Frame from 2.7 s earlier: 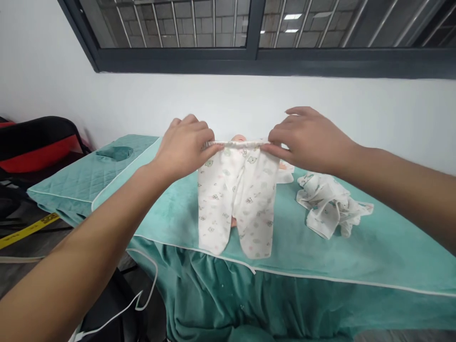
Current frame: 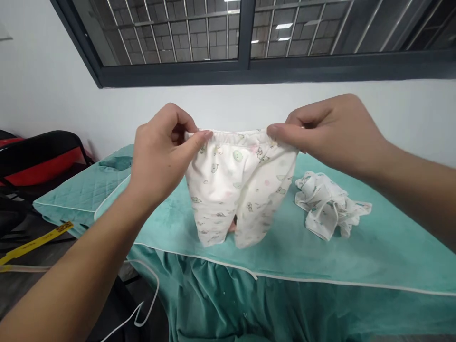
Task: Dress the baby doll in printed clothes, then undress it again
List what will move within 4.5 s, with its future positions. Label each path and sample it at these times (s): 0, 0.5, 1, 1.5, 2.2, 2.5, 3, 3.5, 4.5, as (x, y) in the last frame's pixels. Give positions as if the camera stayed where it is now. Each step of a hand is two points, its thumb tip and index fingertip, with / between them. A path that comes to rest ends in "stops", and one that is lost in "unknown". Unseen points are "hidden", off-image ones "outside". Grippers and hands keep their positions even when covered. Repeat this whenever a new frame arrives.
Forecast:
baby doll in white bodysuit: (229, 151) (229, 151) (229, 151) (229, 151) (230, 167) (231, 162) (221, 157) (184, 155) (183, 159)
white baby pants with pastel print: (239, 181) (233, 197) (230, 182) (201, 220) (209, 227) (209, 220) (209, 220) (209, 220) (213, 213)
white baby shirt with pastel print: (270, 178) (270, 178) (270, 178) (270, 178) (270, 178) (270, 178) (270, 178) (270, 178) (237, 178)
left hand: (205, 137)/(195, 137) (237, 124)/(238, 128) (228, 153)/(232, 148) (201, 175)/(203, 176) (218, 183)/(218, 178) (229, 172)/(235, 177) (210, 166)/(222, 167) (179, 168)/(181, 164) (201, 179)/(199, 174)
right hand: (272, 134)/(297, 151) (233, 118)/(253, 146) (239, 126)/(246, 118) (237, 174)/(237, 169) (242, 162)/(245, 154) (238, 153)/(247, 151) (231, 145)/(231, 153) (205, 148)/(205, 143) (240, 175)/(246, 177)

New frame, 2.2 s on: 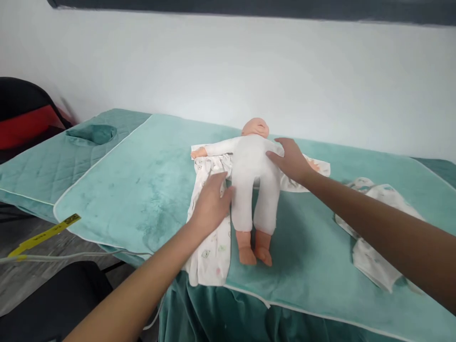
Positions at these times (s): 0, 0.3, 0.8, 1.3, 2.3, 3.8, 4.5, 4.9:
baby doll in white bodysuit: (254, 166) (255, 158) (241, 147) (182, 135) (181, 139) stops
white baby pants with pastel print: (211, 242) (212, 233) (212, 233) (212, 233) (217, 222) (283, 234) (293, 248) (265, 230)
white baby shirt with pastel print: (291, 181) (291, 181) (291, 181) (291, 181) (252, 172) (346, 202) (335, 219) (308, 228)
left hand: (231, 187)/(230, 178) (248, 171)/(254, 176) (220, 158)/(236, 159) (173, 157)/(176, 148) (204, 174)/(202, 166) (290, 216)/(249, 171) (296, 283)/(301, 251) (270, 249)/(265, 217)
right hand: (267, 154)/(272, 141) (259, 138)/(269, 135) (251, 125)/(249, 136) (212, 126)/(212, 117) (259, 172)/(267, 175) (337, 247)/(282, 201) (363, 266)/(321, 225) (343, 255)/(315, 216)

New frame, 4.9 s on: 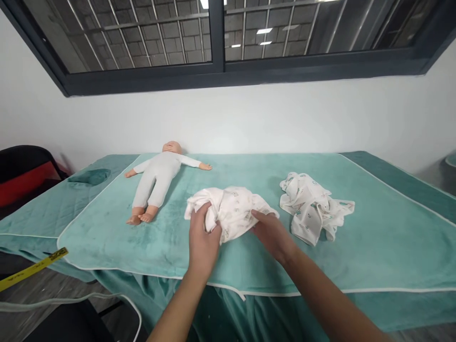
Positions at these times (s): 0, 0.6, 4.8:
white baby shirt with pastel print: (244, 207) (233, 207) hidden
left hand: (217, 223)/(212, 203) (234, 245)/(240, 245) (230, 280)/(239, 295)
right hand: (250, 212)/(244, 198) (234, 218)/(228, 207) (312, 225)/(309, 213)

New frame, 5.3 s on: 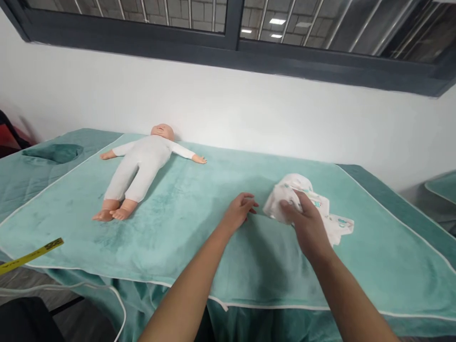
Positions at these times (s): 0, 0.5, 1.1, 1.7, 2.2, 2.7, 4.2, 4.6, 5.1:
white baby shirt with teal print: (296, 199) (242, 202) (239, 208) (222, 202) (161, 278) (197, 279) (251, 246) (232, 234) (229, 224)
white baby pants with teal print: (332, 226) (332, 226) (332, 226) (263, 200) (251, 202) (317, 227) hidden (325, 236) (325, 236)
left hand: (254, 202)/(257, 199) (216, 188)/(226, 188) (214, 235)/(211, 221) (194, 193)/(201, 186) (173, 181)/(181, 180) (229, 197)/(236, 199) (189, 182)/(185, 177) (222, 212)/(226, 207) (213, 200)/(216, 186)
right hand: (281, 201)/(278, 195) (240, 230)/(244, 210) (254, 237)/(253, 239) (263, 218)/(260, 209) (246, 219)/(250, 201) (319, 236)/(321, 225) (293, 203)/(285, 206) (240, 216)/(231, 204) (235, 200)/(240, 189)

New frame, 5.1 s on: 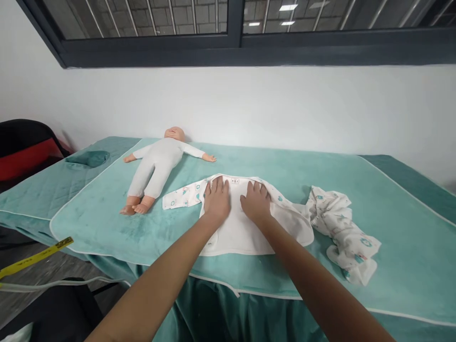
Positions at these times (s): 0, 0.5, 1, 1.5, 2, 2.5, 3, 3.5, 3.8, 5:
white baby shirt with teal print: (239, 219) (236, 204) (236, 202) (236, 201) (236, 202) (236, 202) (234, 202) (232, 202) (235, 202) (244, 200)
left hand: (223, 196)/(225, 182) (221, 184)/(226, 173) (223, 184)/(226, 175) (223, 186)/(227, 173) (224, 186)/(226, 175) (224, 185)/(227, 178) (189, 193)/(193, 180) (180, 185)/(189, 179) (187, 193)/(194, 187) (226, 230)/(225, 228)
right hand: (245, 195)/(249, 185) (245, 185)/(252, 173) (244, 184)/(251, 174) (244, 184)/(252, 173) (244, 184)/(251, 175) (236, 188)/(237, 178) (235, 189)/(237, 177) (236, 189)/(236, 178) (237, 188)/(234, 180) (223, 175)/(226, 174)

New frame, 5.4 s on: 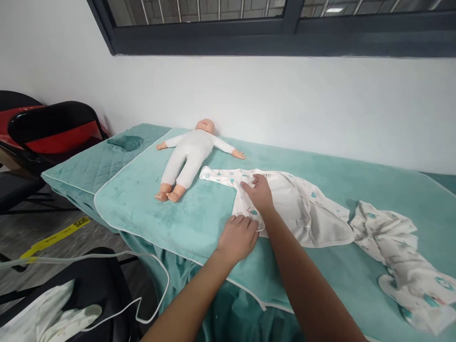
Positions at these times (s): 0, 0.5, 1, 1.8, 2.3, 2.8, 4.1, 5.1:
white baby shirt with teal print: (278, 207) (272, 207) (271, 206) (272, 206) (270, 206) (271, 205) (272, 206) (262, 204)
left hand: (257, 231)/(254, 231) (258, 231)/(255, 229) (253, 231)/(251, 224) (254, 223)/(252, 226) (228, 221)/(229, 209) (246, 225)/(251, 226) (247, 224)/(250, 222) (273, 211)/(267, 214)
right hand: (243, 184)/(251, 178) (261, 180)/(260, 180) (264, 181)/(264, 178) (262, 177)/(262, 175) (247, 187)/(243, 175) (239, 187)/(244, 175) (306, 202)/(304, 207) (341, 206)/(342, 202)

